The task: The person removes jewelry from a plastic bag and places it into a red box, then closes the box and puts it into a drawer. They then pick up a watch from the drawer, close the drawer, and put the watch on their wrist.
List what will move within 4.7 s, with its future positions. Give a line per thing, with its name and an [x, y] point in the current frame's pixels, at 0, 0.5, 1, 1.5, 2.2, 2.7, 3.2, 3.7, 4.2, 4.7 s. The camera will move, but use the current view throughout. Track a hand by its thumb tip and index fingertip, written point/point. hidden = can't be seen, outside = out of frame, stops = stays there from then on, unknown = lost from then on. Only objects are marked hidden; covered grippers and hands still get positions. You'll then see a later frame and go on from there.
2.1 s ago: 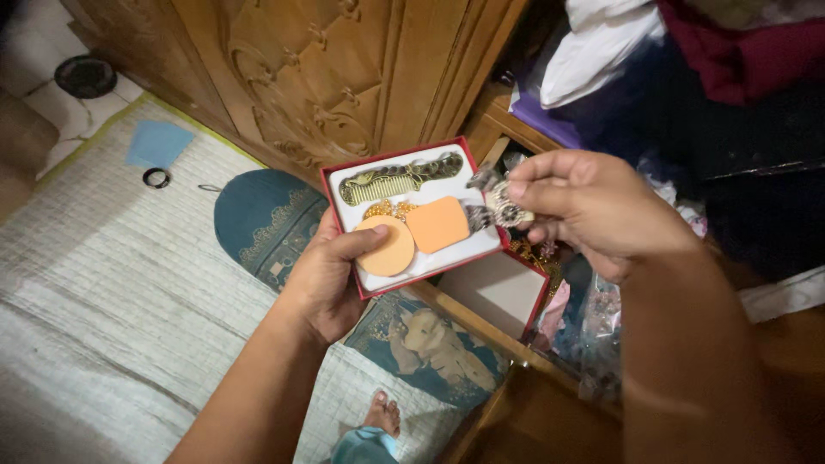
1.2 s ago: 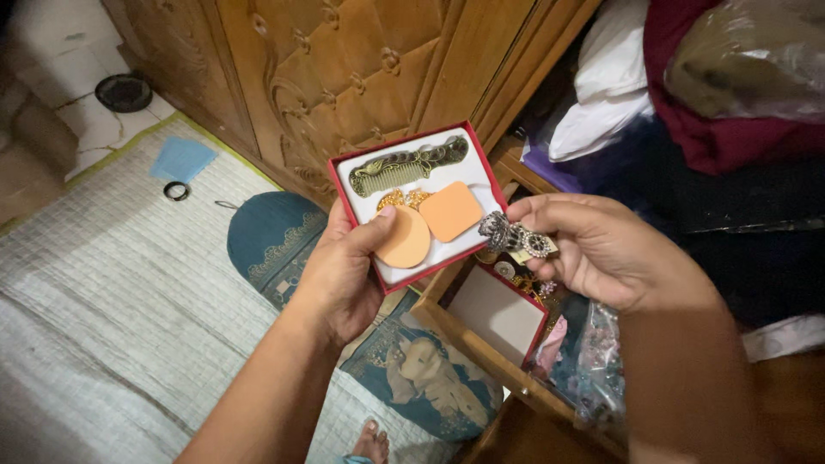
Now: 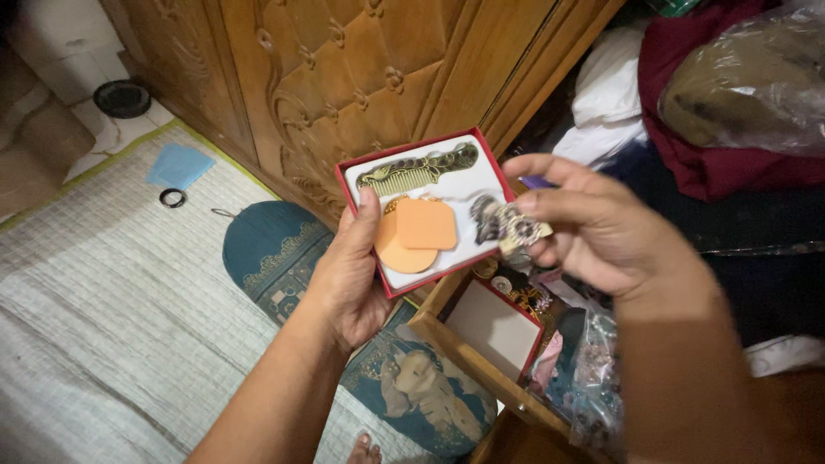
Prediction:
red box with white insert: [428, 210] [441, 213] [432, 216] [429, 199] [437, 201] [441, 199] [443, 231] [440, 255] [413, 259] [415, 260]
ornate earrings on a card: [507, 223] [484, 215] [472, 217] [474, 210] [477, 201] [469, 203] [460, 241] [498, 260] [540, 294] [535, 301]
square orange sponge: [427, 224] [428, 227] [434, 228] [423, 232] [418, 234] [420, 231] [420, 261] [420, 282] [393, 285] [396, 285]
left hand: [362, 188]/[400, 178] [370, 188]/[402, 177] [365, 183]/[416, 180] [359, 179]/[419, 170] [375, 180]/[406, 171] [371, 176]/[409, 167] [388, 209]/[419, 202] [398, 238]/[418, 230] [371, 246]/[389, 239] [376, 247]/[392, 242]
right hand: [525, 202]/[507, 175] [502, 196]/[507, 167] [440, 244]/[438, 204] [441, 214]/[440, 216] [510, 191]/[504, 195] [499, 193]/[505, 182] [485, 240]/[501, 225] [527, 264]/[520, 262] [552, 299]/[551, 295] [539, 305]/[540, 313]

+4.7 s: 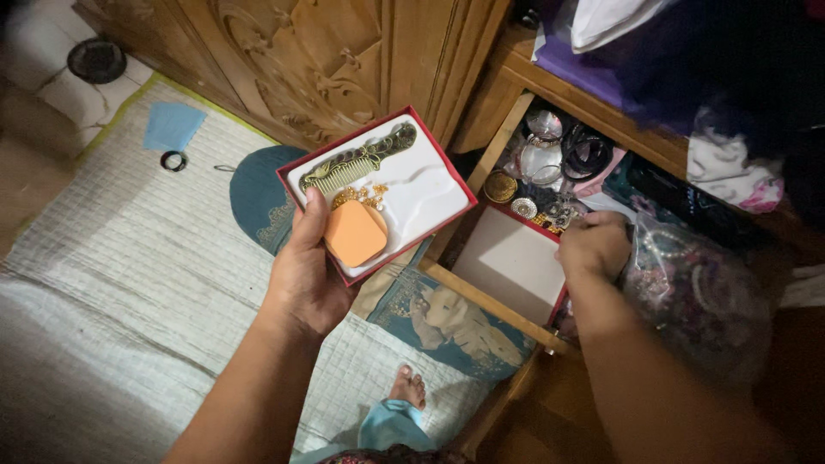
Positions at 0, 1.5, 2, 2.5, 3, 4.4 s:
red box with white insert: [376, 195] [361, 143] [401, 128] [340, 106] [345, 111] [377, 105]
red box lid: [511, 263] [464, 28] outside outside outside hidden
square orange sponge: [356, 233] [314, 190] [304, 171] [297, 150] [327, 48] [453, 136]
round orange sponge: hidden [349, 189] [350, 211] [308, 223] [309, 172] [310, 164]
left hand: [311, 188]/[343, 175] [273, 108]/[316, 95] [259, 48]/[364, 88] [174, 14]/[326, 53] outside/[318, 23] outside/[339, 15]
right hand: [568, 219]/[569, 228] [516, 141]/[559, 92] outside [286, 75]/[310, 71] outside/[388, 13] [458, 82]/[444, 46]

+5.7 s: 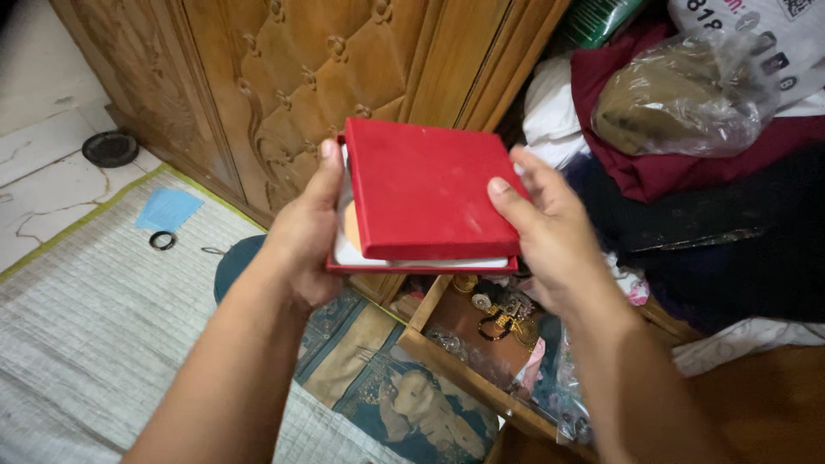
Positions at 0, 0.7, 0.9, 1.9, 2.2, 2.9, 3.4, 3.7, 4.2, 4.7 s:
red box with white insert: [419, 262] [412, 248] [406, 301] [515, 307] [474, 289] [415, 292] [454, 312] [495, 347] [507, 361] [481, 333]
red box lid: [432, 188] [413, 239] [406, 294] [517, 301] [474, 283] [415, 287] [455, 307] [495, 343] [507, 358] [481, 330]
small clear bag of silver jewelry: [462, 351] [462, 351] [462, 351] [462, 351] [462, 351] [465, 352] [551, 323] [598, 312] [607, 313] [605, 313]
left hand: [329, 141]/[388, 160] [370, 201]/[374, 177] [365, 259]/[371, 240] [448, 278]/[446, 280] [425, 280]/[427, 282] [368, 285]/[373, 290] [409, 292]/[408, 298] [459, 328]/[446, 327] [474, 325]/[470, 318] [521, 400]/[505, 373]
right hand: [496, 178]/[507, 147] [466, 242]/[488, 212] [461, 295]/[467, 279] [563, 313]/[564, 304] [534, 286]/[518, 278] [467, 365]/[466, 356] [563, 323]/[545, 301] [613, 305]/[589, 285] [619, 306]/[606, 291] [620, 314]/[613, 296]

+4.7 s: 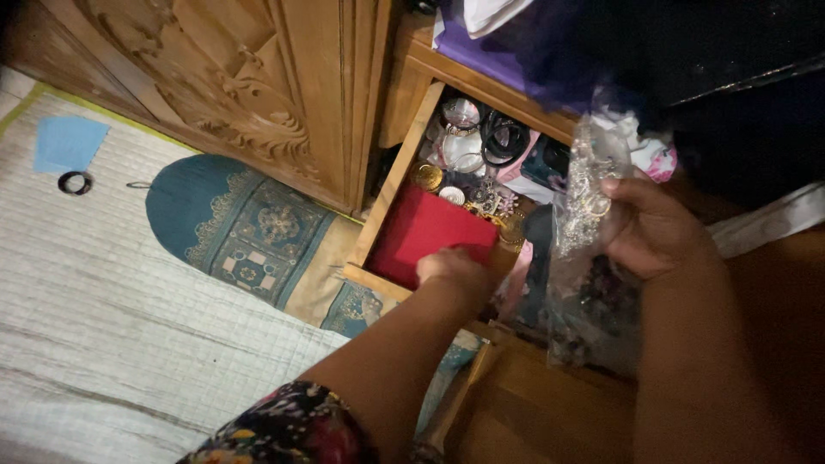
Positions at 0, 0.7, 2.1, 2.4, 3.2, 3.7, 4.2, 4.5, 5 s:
red box with white insert: [432, 241] [424, 258] [424, 258] [424, 258] hidden hidden hidden hidden hidden
red box lid: [432, 237] [424, 253] [424, 253] [424, 253] hidden hidden hidden hidden hidden
small clear bag of silver jewelry: [588, 196] [484, 238] [349, 272] [314, 265] [300, 247] [351, 256] [420, 253] [415, 231] [398, 227]
large clear bag of colorful beads: [598, 309] [598, 309] [578, 274] [583, 268] [450, 248] [444, 257] [483, 283] stops
left hand: [488, 309]/[469, 279] [447, 181]/[486, 215] [348, 217]/[369, 218] [313, 216]/[341, 211] [297, 210]/[323, 191] [353, 219]/[367, 203] [443, 241]/[447, 226] [410, 245]/[395, 197] [428, 289]/[408, 281]
right hand: [608, 190]/[600, 165] [487, 214]/[478, 194] [605, 269]/[603, 271] [618, 264]/[609, 238] [458, 245]/[454, 213] [433, 263]/[445, 220] [462, 210]/[438, 216] [433, 201]/[433, 198] [404, 236]/[416, 188]

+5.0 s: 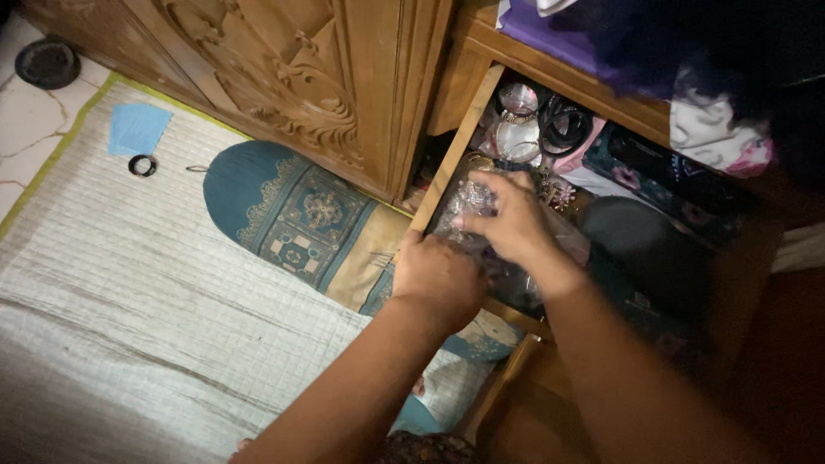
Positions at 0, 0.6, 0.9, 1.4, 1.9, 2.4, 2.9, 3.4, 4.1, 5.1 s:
small clear bag of silver jewelry: [464, 217] [476, 204] [476, 204] [476, 204] [476, 204] [476, 204] [476, 204] [476, 204] [476, 204] hidden
large clear bag of colorful beads: [516, 273] [516, 273] [516, 273] [516, 273] [516, 273] [516, 273] [516, 273] [541, 260] [495, 257] hidden
black oval case: [642, 247] [642, 247] [661, 238] [646, 293] [621, 240] [643, 210] [634, 218] [604, 213] [578, 249] hidden
left hand: [487, 283]/[463, 272] [479, 297]/[465, 300] [505, 285]/[480, 285] [545, 241]/[534, 199] [563, 226]/[549, 184] [574, 190]/[555, 159] [551, 193]/[544, 172] [514, 225]/[517, 198] [461, 246]/[467, 219] outside
right hand: [459, 224]/[474, 173] [606, 255]/[654, 194] [637, 272]/[693, 225] [571, 300]/[621, 209] [630, 262]/[631, 228] [645, 257]/[654, 238] [646, 233]/[665, 212] [575, 221]/[618, 183] [530, 230]/[572, 183] outside

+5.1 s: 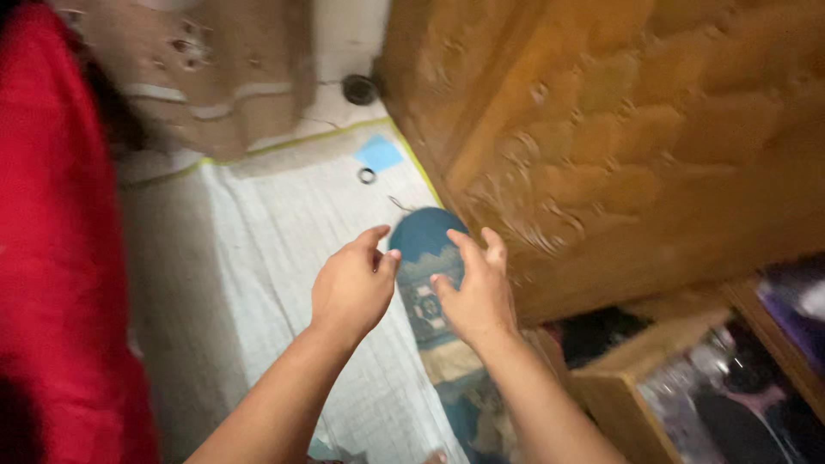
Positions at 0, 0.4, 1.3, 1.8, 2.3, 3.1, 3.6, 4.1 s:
black bangle: [367, 175] [367, 175] [367, 175] [368, 194] [361, 159] [373, 150] [383, 145] hidden
light blue paper card: [378, 153] [378, 153] [378, 153] [378, 153] [378, 153] [378, 153] [423, 142] [378, 138]
left hand: [394, 253]/[386, 229] [263, 201]/[236, 148] [357, 166]/[349, 152] [348, 179]/[344, 173] [358, 179]/[355, 170] [371, 145]/[364, 143] [385, 139]/[384, 150] [371, 170]/[364, 169]
right hand: [436, 279]/[454, 231] [294, 254]/[313, 200] [379, 216]/[388, 208] [367, 220]/[367, 209] [362, 181]/[360, 173] [403, 171]/[402, 169] [418, 148]/[421, 143] [399, 132]/[398, 130]

